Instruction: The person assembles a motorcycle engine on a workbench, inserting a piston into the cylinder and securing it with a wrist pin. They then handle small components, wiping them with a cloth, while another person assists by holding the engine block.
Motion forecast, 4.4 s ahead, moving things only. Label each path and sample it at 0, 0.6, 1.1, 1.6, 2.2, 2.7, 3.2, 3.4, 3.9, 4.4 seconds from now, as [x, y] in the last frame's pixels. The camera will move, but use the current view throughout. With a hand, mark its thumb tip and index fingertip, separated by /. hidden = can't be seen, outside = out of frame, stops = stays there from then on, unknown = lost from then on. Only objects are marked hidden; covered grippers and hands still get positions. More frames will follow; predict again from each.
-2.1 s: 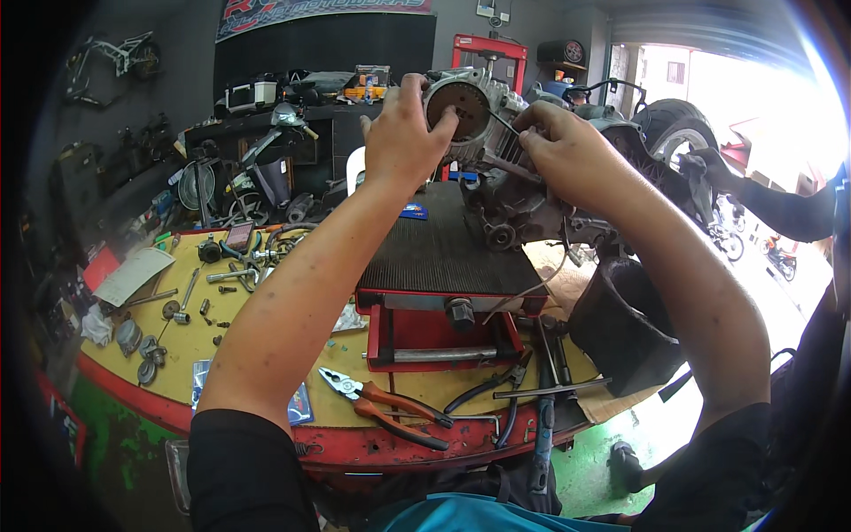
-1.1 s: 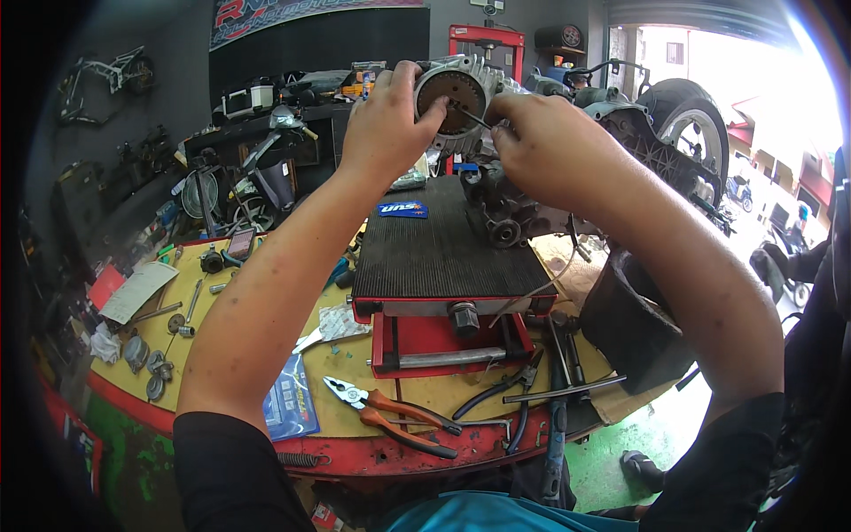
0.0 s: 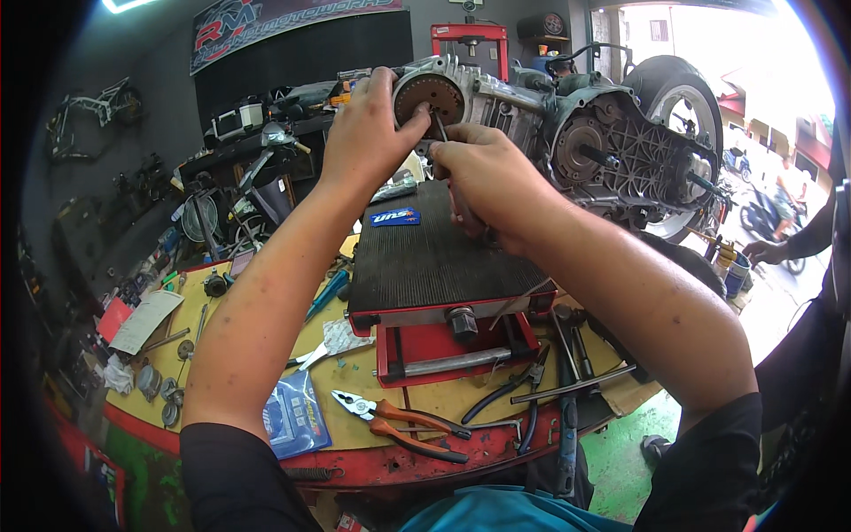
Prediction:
thin screwdriver with reddish handle: [444, 136] [440, 142] [439, 138] hidden hidden hidden hidden hidden [489, 117] hidden
right hand: [437, 152]/[435, 166] [437, 162]/[448, 124] [441, 166]/[449, 130] [447, 161]/[451, 135] [465, 154]/[466, 145] [476, 139]/[468, 130] [479, 142]/[472, 130] [477, 148]/[474, 140] [497, 132]/[485, 107] [460, 118]/[478, 96]

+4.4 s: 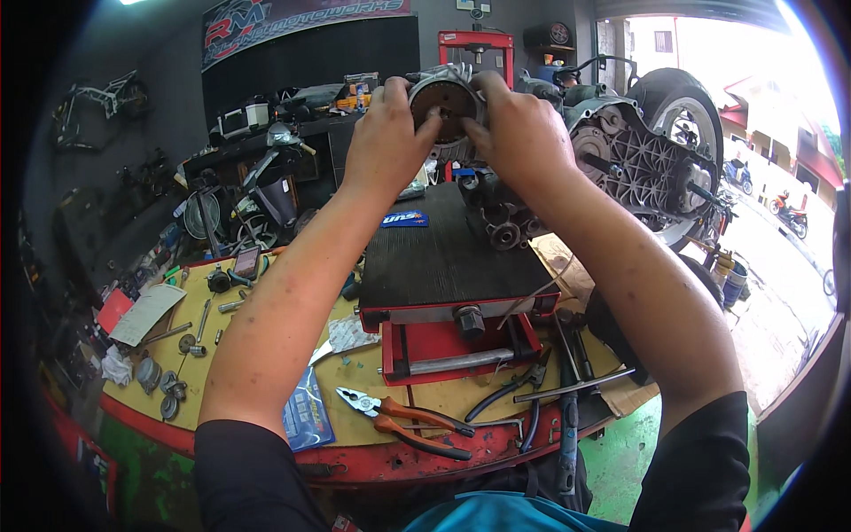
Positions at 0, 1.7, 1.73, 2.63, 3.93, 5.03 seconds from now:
thin screwdriver with reddish handle: hidden [466, 44] [469, 40] [476, 117] [462, 76] [461, 81]
left hand: [434, 112]/[406, 90] [434, 109]/[401, 92] [433, 108]/[401, 92] [434, 108]/[398, 86] [437, 112]/[414, 89] [436, 111]/[423, 90]
right hand: [470, 124]/[488, 103] [470, 89]/[487, 67] [474, 89]/[491, 67] [516, 147]/[493, 112] [473, 115]/[491, 88] [473, 115]/[494, 90]

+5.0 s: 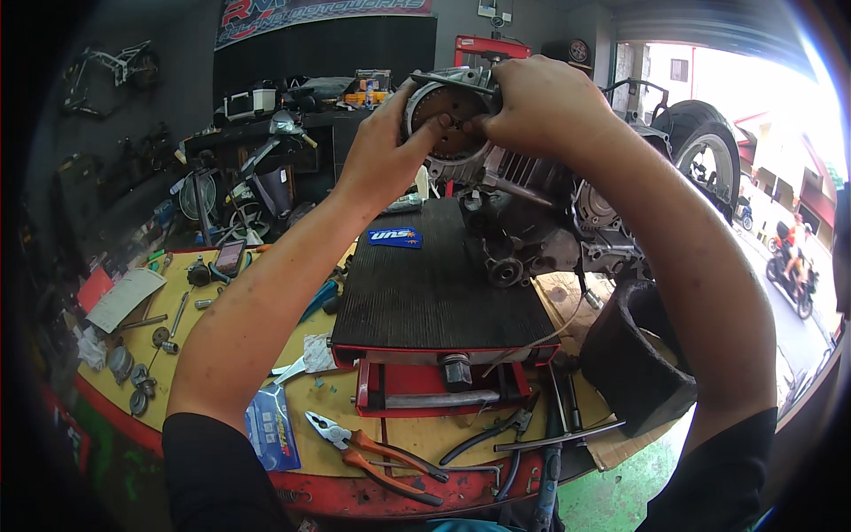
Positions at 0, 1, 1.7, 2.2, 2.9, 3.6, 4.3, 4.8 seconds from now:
thin screwdriver with reddish handle: [476, 88] [474, 98] [539, 95] [495, 176] [487, 164] [479, 73] [475, 78] [472, 81]
brown cam sprocket: [449, 122] [449, 125] [460, 120] [468, 118] [467, 122] [456, 121] [451, 122] [447, 123]
left hand: [444, 120]/[432, 94] [440, 114]/[425, 85] [453, 122]/[426, 73] [453, 120]/[429, 72] [450, 120]/[432, 74] [448, 121]/[436, 78] [442, 118]/[429, 79] [442, 123]/[416, 83]
right hand: [486, 129]/[512, 103] [484, 135]/[508, 108] [497, 109]/[530, 78] [497, 184]/[490, 211] [477, 181]/[476, 196] [476, 136]/[496, 78] [468, 136]/[488, 79] [464, 137]/[493, 86]

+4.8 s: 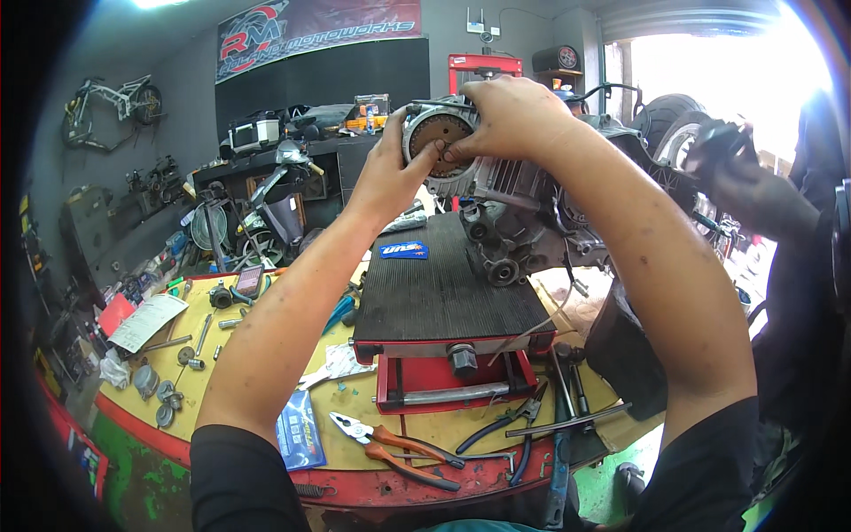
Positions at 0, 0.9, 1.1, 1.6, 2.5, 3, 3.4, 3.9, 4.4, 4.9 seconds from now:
thin screwdriver with reddish handle: [459, 105] [522, 90] [512, 91] [501, 102] [507, 99] [496, 102] stops
left hand: [436, 145]/[411, 111] [434, 147]/[401, 112] [435, 148]/[404, 112] [437, 146]/[405, 111] [443, 145]/[404, 110] [438, 149]/[415, 112] [430, 165]/[412, 114] [445, 167]/[415, 118] [435, 164]/[411, 117] [437, 154]/[414, 116]
right hand: [457, 156]/[479, 108] [511, 105]/[532, 114] [497, 106]/[519, 117] [492, 119]/[518, 118] [493, 118]/[522, 120] [489, 115]/[522, 123] stops

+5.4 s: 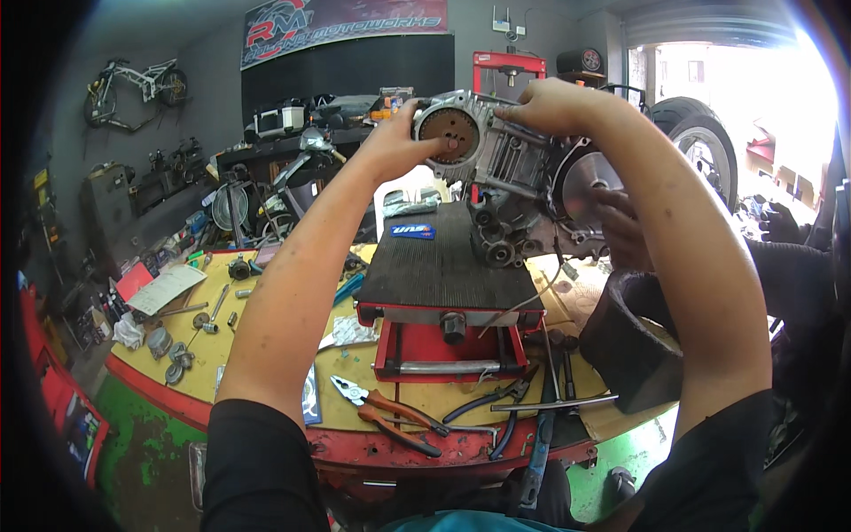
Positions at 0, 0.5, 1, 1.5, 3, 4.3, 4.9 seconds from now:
thin screwdriver with reddish handle: [507, 101] [516, 100] [535, 89] [532, 97] [499, 77] [454, 128] [461, 134]
small round metal plate: [202, 321] [202, 321] [202, 321] hidden [460, 159] hidden hidden
left hand: [454, 146]/[421, 107] [398, 157]/[395, 113] [190, 303]/[203, 293] [205, 308]/[212, 295] [436, 172]/[448, 157] [432, 136]/[446, 122] [432, 140]/[443, 127]
right hand: [497, 116]/[534, 123] [518, 104]/[542, 104] [520, 109]/[543, 108] [528, 112]/[556, 111] [500, 97]/[516, 89] [481, 142]/[463, 117] [484, 145]/[458, 120]

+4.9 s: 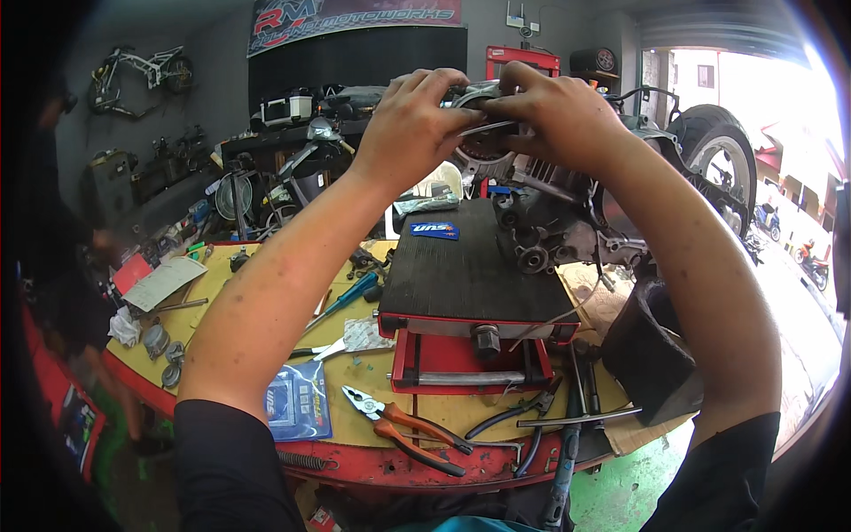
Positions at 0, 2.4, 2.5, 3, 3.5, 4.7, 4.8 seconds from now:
small round metal plate: hidden [446, 148] [463, 141] hidden hidden hidden hidden
left hand: [463, 131]/[476, 118] [454, 160]/[458, 139] [471, 148]/[470, 131] [473, 137]/[473, 119] [478, 140]/[483, 117] stops

